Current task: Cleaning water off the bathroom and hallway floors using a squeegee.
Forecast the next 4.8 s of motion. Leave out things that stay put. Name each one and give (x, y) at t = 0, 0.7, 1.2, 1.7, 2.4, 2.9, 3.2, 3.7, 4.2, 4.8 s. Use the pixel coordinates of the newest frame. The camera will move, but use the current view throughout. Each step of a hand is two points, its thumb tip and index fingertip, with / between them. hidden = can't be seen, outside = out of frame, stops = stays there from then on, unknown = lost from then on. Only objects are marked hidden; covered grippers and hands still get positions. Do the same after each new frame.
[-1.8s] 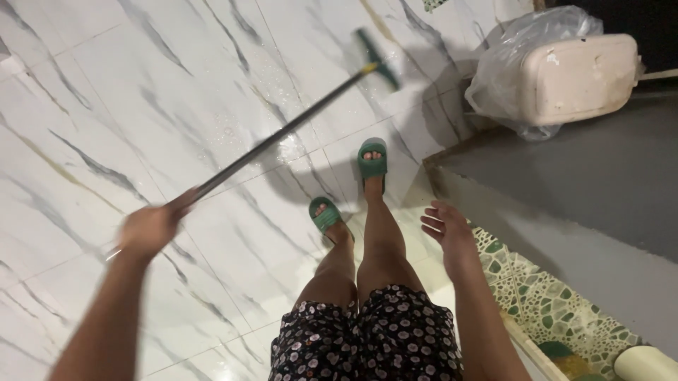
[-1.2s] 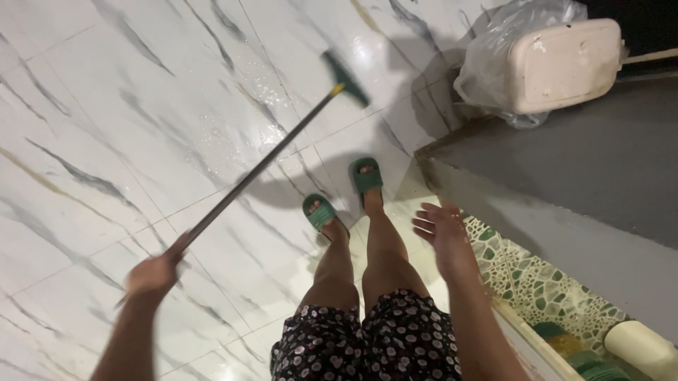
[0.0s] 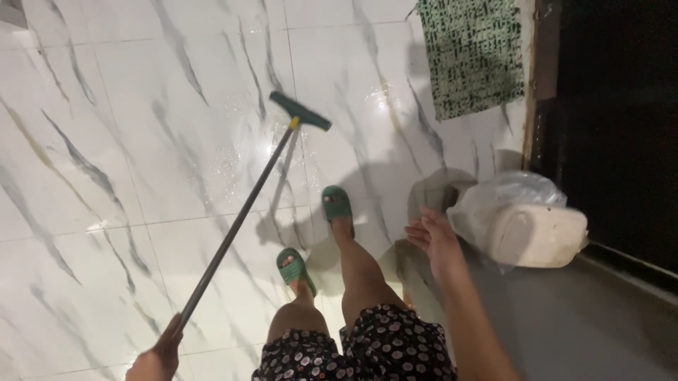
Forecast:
long-handled green squeegee: (237, 223) (312, 68) (242, 170) (235, 107) (225, 217) (222, 256) (230, 332) (194, 284) (245, 353) (261, 253)
left hand: (180, 341)/(179, 318) (276, 155)/(275, 132) (225, 280)/(218, 262) (240, 211)/(228, 185) (235, 306)/(227, 293) (249, 346)/(237, 329) outside (224, 340)/(211, 326) outside (263, 304)/(251, 292)
right hand: (429, 219)/(422, 210) (470, 190)/(462, 184) (446, 184)/(439, 176) (442, 184)/(434, 177) (402, 200)/(396, 191) (388, 258)/(384, 243) (362, 302)/(358, 287) (386, 340)/(382, 325) (388, 352)/(380, 338) (430, 370)/(422, 355)

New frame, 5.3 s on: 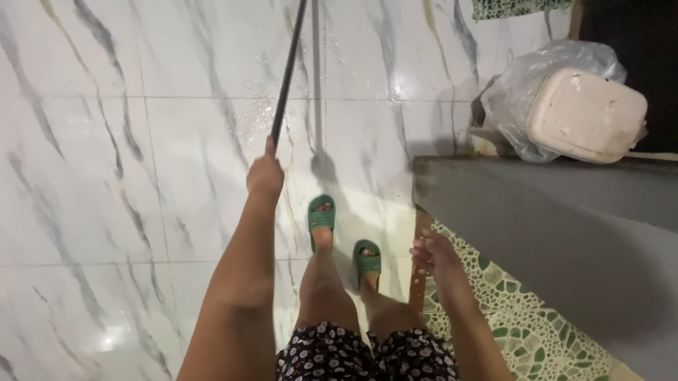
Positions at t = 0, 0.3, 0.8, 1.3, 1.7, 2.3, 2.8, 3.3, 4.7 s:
long-handled green squeegee: (289, 69) (291, 131) (312, 229) (374, 124) (331, 143) (286, 136) (298, 143) (236, 107) (235, 84)
left hand: (275, 162)/(268, 137) (277, 231)/(269, 205) (278, 323)/(274, 295) (328, 175)/(334, 155) (254, 174)/(267, 159) (191, 169)/(208, 151) (206, 177)/(233, 159) (130, 147)/(141, 127) (194, 157)/(193, 140)
right hand: (433, 240)/(424, 233) (439, 277)/(431, 267) (453, 300)/(442, 288) (445, 299)/(433, 288) (399, 282)/(391, 273) (405, 280)/(396, 269) (396, 276)/(389, 267) (394, 262)/(387, 254) (393, 256)/(387, 247)

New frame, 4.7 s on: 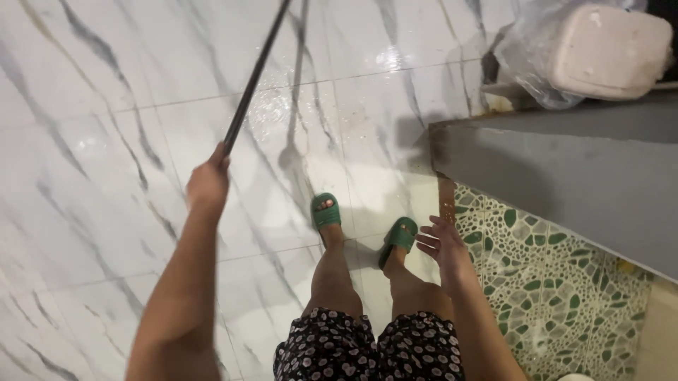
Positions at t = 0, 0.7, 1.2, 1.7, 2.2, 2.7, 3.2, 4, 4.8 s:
long-handled green squeegee: (254, 79) (289, 228) (229, 235) (98, 204) (174, 186) (311, 262) (309, 264) (315, 250) (298, 248)
left hand: (227, 159)/(222, 143) (293, 326)/(283, 309) (260, 310)/(248, 299) (161, 253)/(146, 247) (239, 250)/(222, 238) (352, 317)/(335, 304) (343, 309)/(327, 295) (362, 319)/(344, 304) (333, 307)/(316, 294)
right hand: (440, 225)/(430, 218) (469, 235)/(457, 227) (466, 233)/(454, 227) (384, 220)/(383, 211) (388, 228)/(384, 218) (461, 232)/(449, 221) (489, 243)/(476, 230) (504, 253)/(490, 240) (467, 252)/(451, 238)

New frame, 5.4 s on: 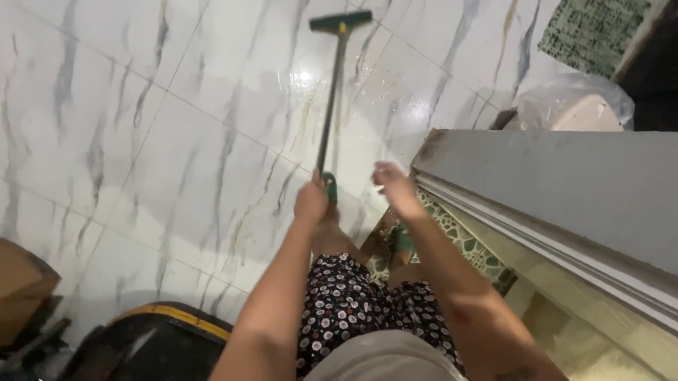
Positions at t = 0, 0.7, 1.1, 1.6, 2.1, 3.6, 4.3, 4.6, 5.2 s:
long-handled green squeegee: (331, 104) (403, 134) (396, 137) (338, 192) (332, 164) (221, 169) (349, 226) (397, 283) (404, 200)
left hand: (324, 180)/(316, 167) (408, 202)/(394, 199) (403, 212)/(396, 201) (335, 276)/(325, 265) (359, 217)/(347, 203) (260, 213)/(242, 197) (382, 285)/(364, 268) (417, 353)/(400, 326) (398, 237)/(395, 218)
right hand: (377, 172)/(375, 165) (392, 174)/(392, 176) (384, 170)/(380, 179) (327, 240)/(328, 244) (349, 194)/(352, 172) (369, 216)/(365, 203) (461, 250)/(453, 235) (477, 275)/(469, 261) (518, 295)/(508, 282)

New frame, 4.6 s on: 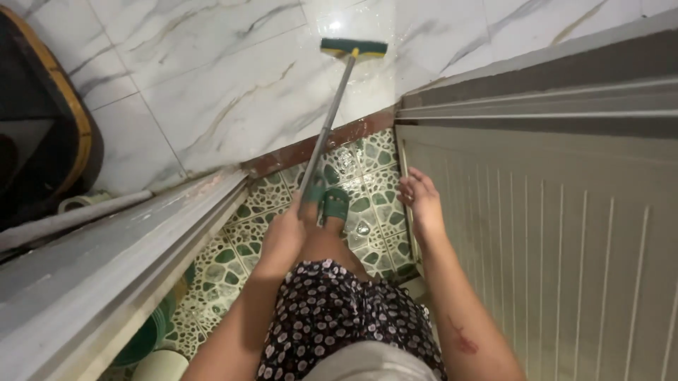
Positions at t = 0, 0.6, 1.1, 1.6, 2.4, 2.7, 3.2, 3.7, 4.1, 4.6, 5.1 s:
long-handled green squeegee: (325, 131) (389, 64) (303, 154) (317, 72) (315, 167) (343, 149) (299, 235) (292, 205) (299, 277) (313, 257) (332, 283)
left hand: (293, 222)/(294, 186) (354, 106)/(364, 87) (244, 228)/(254, 203) (297, 124)/(297, 105) (267, 244)/(275, 220) (305, 209)/(310, 189) (264, 310)/(265, 291) (281, 269)/(281, 254) (281, 348)/(279, 330) (301, 318)/(297, 297) (297, 327)/(298, 311)
right hand: (411, 177)/(410, 167) (432, 230)/(429, 219) (399, 227)/(392, 217) (408, 242)/(401, 230) (388, 270)/(382, 258) (406, 292)/(401, 280) (403, 289)/(395, 277) (408, 309)/(401, 295) (404, 304)/(396, 290) (427, 323)/(418, 307) (418, 331)/(410, 315)

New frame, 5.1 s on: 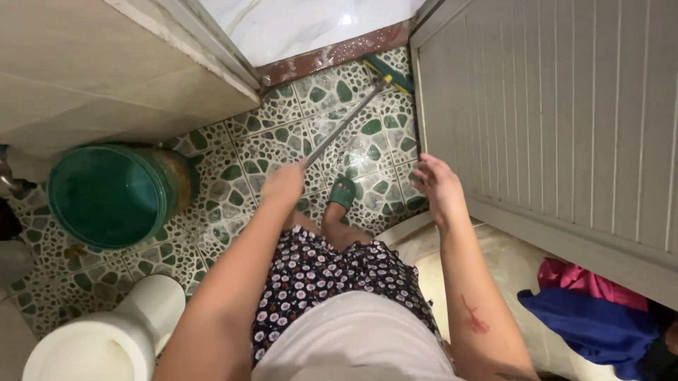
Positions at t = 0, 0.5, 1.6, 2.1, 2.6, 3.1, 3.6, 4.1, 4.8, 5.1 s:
long-handled green squeegee: (341, 127) (303, 152) (279, 189) (208, 217) (234, 198) (262, 185) (269, 177) (272, 176) (271, 127) (287, 52)
left hand: (303, 172)/(304, 162) (244, 206)/(257, 189) (221, 236)/(236, 214) (146, 251)/(165, 232) (207, 222)/(204, 215) (258, 203)/(253, 199) (276, 208)/(269, 195) (280, 194)/(276, 189) (227, 165)/(218, 157) (244, 123)/(236, 121)
right hand: (432, 160)/(423, 154) (414, 194)/(407, 188) (379, 252)/(375, 243) (348, 227)/(343, 217) (344, 154)/(338, 143) (322, 117)/(314, 107) (355, 128)/(347, 118) (361, 129)/(353, 120) (401, 104)/(391, 96) (406, 62)/(396, 57)

